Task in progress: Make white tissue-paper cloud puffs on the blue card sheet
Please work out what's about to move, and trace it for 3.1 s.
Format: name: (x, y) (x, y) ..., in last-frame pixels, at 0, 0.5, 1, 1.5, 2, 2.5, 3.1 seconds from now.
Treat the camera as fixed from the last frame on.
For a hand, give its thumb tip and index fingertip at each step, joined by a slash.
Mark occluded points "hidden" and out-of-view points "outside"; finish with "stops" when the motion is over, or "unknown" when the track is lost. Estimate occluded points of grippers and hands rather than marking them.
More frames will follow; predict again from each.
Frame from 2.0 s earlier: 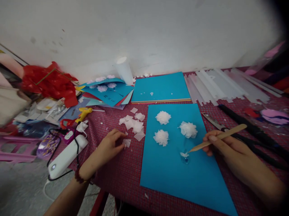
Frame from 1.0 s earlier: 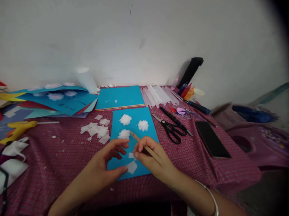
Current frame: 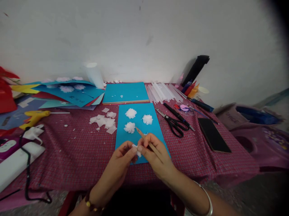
pointed wooden craft stick: (150, 144) (144, 147) (150, 153) (157, 150) (157, 151) (157, 149) (160, 156)
white tissue square: (137, 151) (130, 154) (135, 162) (143, 158) (145, 160) (144, 157) (144, 160)
left hand: (136, 147)/(134, 152) (130, 150)/(127, 155) (136, 156)/(131, 160) (145, 153)/(140, 159) (146, 154)/(141, 146) (145, 152)/(146, 150) (142, 152)/(133, 136)
right hand: (139, 148)/(147, 148) (134, 150)/(138, 150) (138, 160)/(143, 157) (147, 156)/(153, 156) (148, 155)/(154, 155) (147, 155)/(154, 153) (148, 157)/(157, 162)

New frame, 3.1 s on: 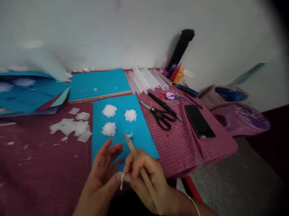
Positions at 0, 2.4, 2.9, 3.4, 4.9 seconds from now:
pointed wooden craft stick: (142, 171) (152, 145) (144, 143) (135, 141) (175, 125)
white tissue square: (122, 179) (137, 149) hidden hidden (138, 128)
right hand: (125, 177)/(138, 183) (140, 147)/(147, 150) unknown

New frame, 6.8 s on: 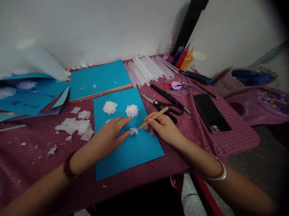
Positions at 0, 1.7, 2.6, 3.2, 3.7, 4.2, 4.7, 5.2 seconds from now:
pointed wooden craft stick: (153, 118) (158, 116) (152, 120) (152, 120) (162, 116) (154, 121) (152, 123) (159, 122)
white tissue square: hidden (81, 112) (113, 122) (118, 128) (137, 135) stops
left hand: (130, 133)/(133, 125) (73, 112)/(77, 113) (109, 124)/(111, 126) (112, 126)/(112, 130) (133, 135)/(136, 138) (135, 138)/(138, 138) (121, 165)/(130, 160) (122, 168)/(125, 161)
right hand: (147, 118)/(145, 121) (151, 116)/(151, 119) (146, 121)/(144, 124) (147, 121)/(145, 124) (155, 115)/(154, 118) (149, 123)/(147, 126) (146, 125)/(143, 127) (151, 121)/(151, 125)

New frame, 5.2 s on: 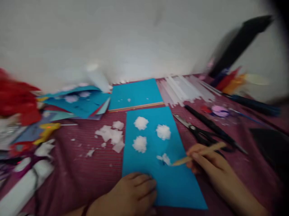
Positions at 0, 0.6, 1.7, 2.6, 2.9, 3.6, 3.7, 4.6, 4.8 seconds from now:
pointed wooden craft stick: (200, 154) (195, 151) (177, 150) (185, 142) (178, 147) (179, 145) (178, 143) (177, 139) (177, 139)
blue card sheet with white puffs: (154, 150) (154, 150) (154, 150) (154, 150) (154, 150) (154, 150) (154, 150) (148, 147) (147, 145)
white tissue square: hidden (117, 124) hidden (159, 155) (159, 155) (159, 157) (159, 157) (151, 151) (148, 151)
left hand: (152, 203)/(153, 191) (115, 125)/(123, 123) (144, 152)/(143, 157) (156, 161)/(160, 162) (154, 161)/(159, 162) (155, 164)/(158, 160) (154, 161)/(158, 160) (146, 149)/(148, 149) (140, 149)/(144, 147)
right hand: (188, 150)/(186, 155) (185, 150)/(183, 154) (171, 150)/(168, 152) (178, 142)/(175, 145) (171, 148)/(168, 154) (173, 146)/(170, 152) (172, 143)/(170, 149) (174, 137)/(172, 141) (174, 137)/(172, 142)

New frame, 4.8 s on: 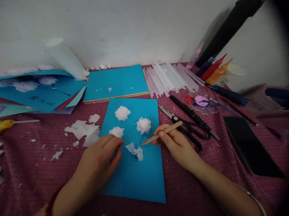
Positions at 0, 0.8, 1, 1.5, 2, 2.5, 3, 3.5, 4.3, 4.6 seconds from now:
pointed wooden craft stick: (162, 133) (166, 134) (157, 138) (155, 153) (162, 146) (159, 134) (166, 128) (153, 138) (151, 135) (152, 132)
white tissue square: (131, 148) (133, 148) (130, 155) (130, 150) (133, 151) (129, 146) (131, 141) (133, 148) (133, 151) (134, 151)
left hand: (121, 146)/(126, 144) (128, 146)/(131, 148) (124, 154)/(125, 159) (127, 151)/(128, 155) (131, 154)/(132, 158) (125, 147)/(128, 138) (125, 141)/(125, 146) (132, 152)/(132, 155) (130, 148)/(131, 137) (124, 148)/(130, 144)
right hand: (159, 132)/(156, 136) (162, 132)/(159, 136) (154, 138)/(151, 142) (147, 153)/(140, 156) (156, 146)/(149, 152) (157, 131)/(152, 135) (169, 123)/(165, 126) (151, 137)/(147, 141) (149, 130)/(148, 138) (149, 126)/(151, 134)

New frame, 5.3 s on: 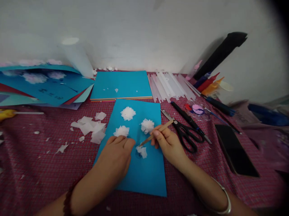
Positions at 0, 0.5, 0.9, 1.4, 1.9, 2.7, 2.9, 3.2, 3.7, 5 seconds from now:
left hand: (123, 152)/(133, 150) (125, 151)/(133, 150) (140, 156)/(135, 150) (136, 159)/(134, 149) (124, 156)/(136, 151) (126, 153)/(138, 150) (125, 152)/(135, 147) (125, 151)/(133, 146) (136, 149)/(137, 152) (100, 115)/(99, 115)
right hand: (155, 129)/(153, 134) (154, 132)/(151, 138) (159, 128)/(155, 133) (154, 136)/(151, 142) (156, 133)/(154, 139) (152, 134)/(150, 140) (151, 132)/(151, 138) (150, 131)/(151, 136) (152, 130)/(151, 135) (160, 130)/(155, 134)

